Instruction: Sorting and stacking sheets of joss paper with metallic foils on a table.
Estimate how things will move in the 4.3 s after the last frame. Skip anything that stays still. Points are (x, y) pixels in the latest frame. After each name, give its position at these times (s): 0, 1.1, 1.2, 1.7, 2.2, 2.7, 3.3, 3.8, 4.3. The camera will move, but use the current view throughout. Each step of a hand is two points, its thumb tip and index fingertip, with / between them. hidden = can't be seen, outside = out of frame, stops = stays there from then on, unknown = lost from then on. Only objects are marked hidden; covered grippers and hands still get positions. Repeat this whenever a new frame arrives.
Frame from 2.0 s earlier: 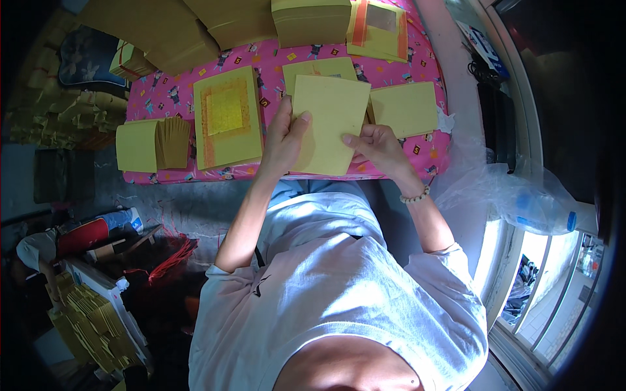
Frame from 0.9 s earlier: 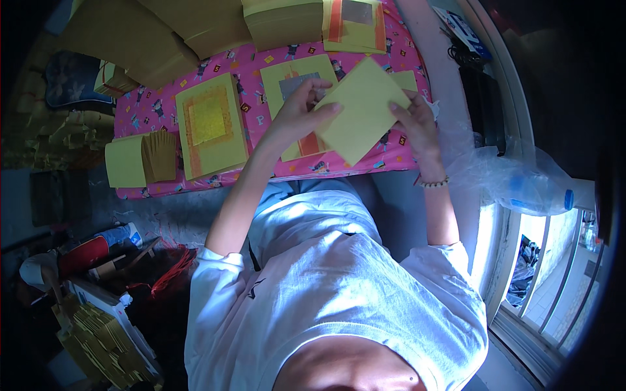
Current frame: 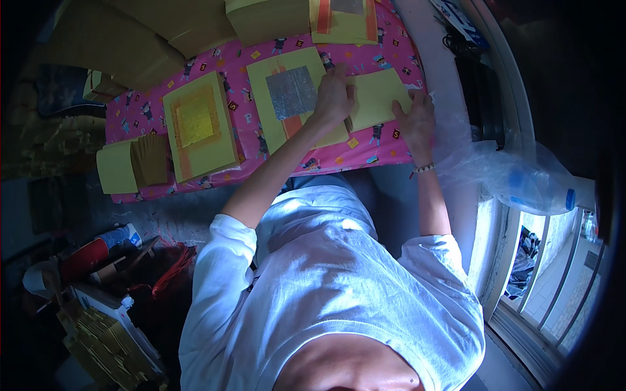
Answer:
folded yellow joss paper bundle: (378, 98) (337, 99) stops
yellow silver-foil joss paper bundle: (293, 99) (293, 99) (293, 99) (293, 99) (270, 106) (271, 106) (270, 103) (257, 99) (265, 102)
left hand: (351, 89)/(346, 69) (283, 156)/(275, 120) (283, 156)/(274, 121) (281, 157)/(278, 142) (277, 153)/(272, 147) (275, 149)/(272, 145) (275, 136)/(280, 119) (250, 124)/(248, 102) (261, 121)/(255, 104)
right hand: (398, 101)/(414, 92) (386, 100)/(398, 87) (386, 93)/(395, 78) (317, 145)/(310, 128) (314, 137)/(315, 132) (312, 134)/(313, 130) (301, 121)/(301, 88) (276, 130)/(279, 71) (278, 132)/(279, 93)

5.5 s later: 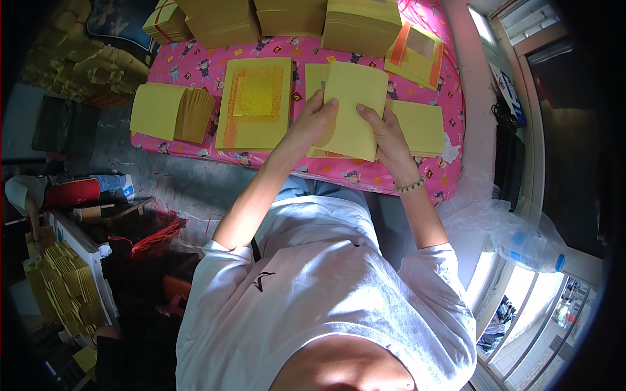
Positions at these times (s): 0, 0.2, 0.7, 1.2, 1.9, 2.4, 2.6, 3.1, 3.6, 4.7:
left hand: (337, 98)/(339, 91) (336, 103)/(342, 97) (338, 108)/(340, 97) (339, 107)/(341, 97) (332, 104)/(332, 95) (340, 93)/(344, 90) (340, 94)/(343, 89) (339, 105)/(340, 98) (331, 110)/(334, 101) (330, 99)/(333, 91)
right hand: (361, 105)/(357, 98) (356, 109)/(358, 97) (359, 115)/(361, 100) (360, 120)/(364, 103) (354, 109)/(360, 90) (360, 96)/(357, 91) (360, 98)/(359, 91) (365, 114)/(363, 102) (373, 100)/(367, 96) (359, 135)/(356, 136)

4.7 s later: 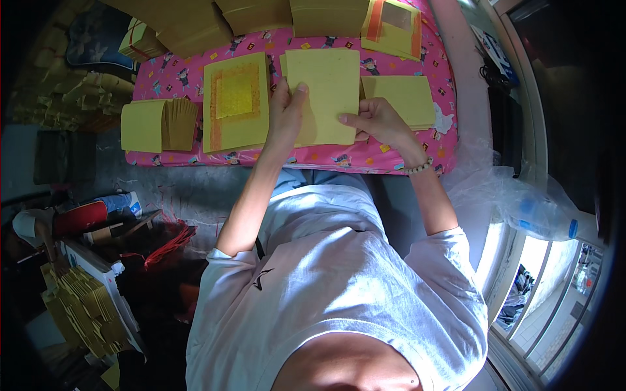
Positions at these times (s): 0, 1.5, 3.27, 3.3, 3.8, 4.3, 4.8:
yellow silver-foil joss paper bundle: (323, 97) (382, 106) (397, 93) stops
yellow silver-foil joss paper bundle: (284, 65) (284, 65) (284, 65) (284, 65) (322, 96) (322, 94) (318, 75)
left hand: (306, 85)/(308, 77) (355, 89)/(354, 83) (315, 140)/(313, 123) (313, 143)/(311, 126) (308, 142)/(305, 136) (311, 139)/(305, 134) (293, 106)/(292, 93)
right hand: (341, 117)/(340, 119) (401, 97)/(399, 88) (375, 127)/(375, 115) (365, 133)/(364, 120) (342, 139)/(343, 133) (342, 133)/(345, 129) (345, 104)/(360, 78)

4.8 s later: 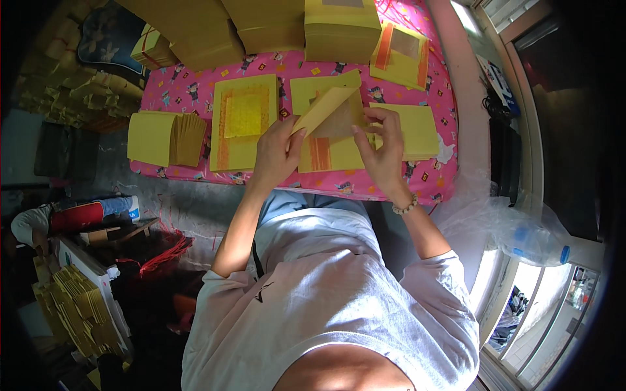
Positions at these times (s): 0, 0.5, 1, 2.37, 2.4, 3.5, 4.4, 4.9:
yellow silver-foil joss paper bundle: (328, 104) (328, 126) (333, 115) (350, 128) (351, 127) (342, 137) (344, 130) (343, 139)
left hand: (302, 133)/(301, 119) (309, 140)/(309, 125) (323, 134)/(316, 108) (343, 118)/(341, 103) (343, 119)/(341, 103) (329, 141)/(328, 124) (336, 115)/(337, 109) (331, 129)/(330, 112)
right hand: (352, 134)/(368, 109) (322, 157)/(334, 104) (335, 129)/(341, 107) (358, 124)/(358, 112) (358, 126)/(360, 112) (343, 151)/(345, 135) (350, 127)/(348, 116) (366, 113)/(357, 116)

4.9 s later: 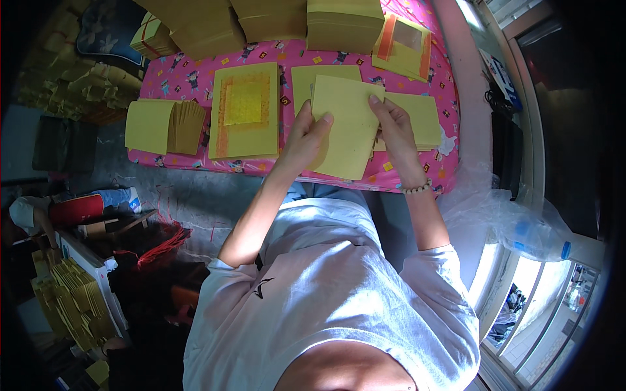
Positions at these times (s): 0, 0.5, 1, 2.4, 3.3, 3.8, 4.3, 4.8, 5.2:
yellow silver-foil joss paper bundle: (344, 125) (340, 129) (343, 128) (375, 133) (408, 125) (409, 117) stops
yellow silver-foil joss paper bundle: (304, 86) (304, 86) (304, 86) (304, 86) (304, 86) (304, 86) (304, 86) (330, 112) (331, 112)
left hand: (332, 116)/(332, 99) (326, 117)/(326, 102) (325, 115)/(326, 101) (349, 122)/(347, 109) (378, 110)/(372, 95) (363, 112)/(356, 95) (319, 161)/(319, 145) (314, 158)/(313, 151) (314, 153)/(313, 151)
right hand: (368, 101)/(358, 104) (371, 105)/(364, 116) (356, 131)/(352, 135) (394, 127)/(394, 119) (425, 134)/(436, 127) (431, 132)/(437, 121) (355, 162)/(353, 149) (345, 158)/(344, 148) (344, 153)/(343, 148)

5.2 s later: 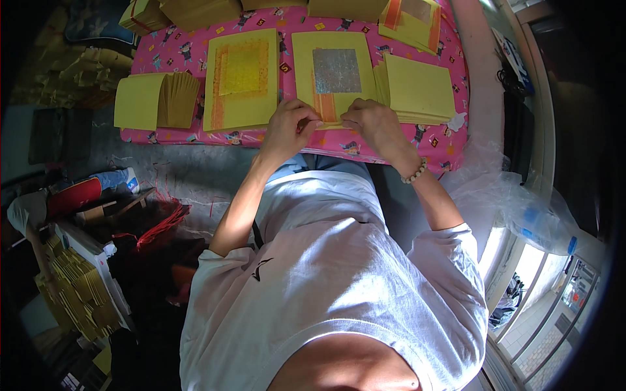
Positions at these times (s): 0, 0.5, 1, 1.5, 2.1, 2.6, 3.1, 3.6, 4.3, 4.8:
yellow silver-foil joss paper bundle: (336, 78) (336, 79) (336, 79) (336, 79) (337, 71) (326, 68) (330, 74) (346, 80) (348, 75) (353, 82)
left hand: (317, 123)/(315, 121) (317, 124)/(316, 119) (318, 123)/(315, 120) (317, 122)/(315, 121) (314, 107)/(321, 92) (303, 101)/(306, 77) (307, 85)/(293, 61) (332, 80)/(332, 61) (333, 76)/(330, 59) (338, 77)/(338, 63)
right hand: (349, 124)/(348, 119) (349, 125)/(348, 118) (349, 124)/(348, 119) (348, 124)/(347, 119) (348, 103)/(357, 77) (323, 112)/(345, 58) (330, 103)/(340, 73) (351, 83)/(356, 65) (348, 89)/(362, 59) (358, 79)/(357, 70)

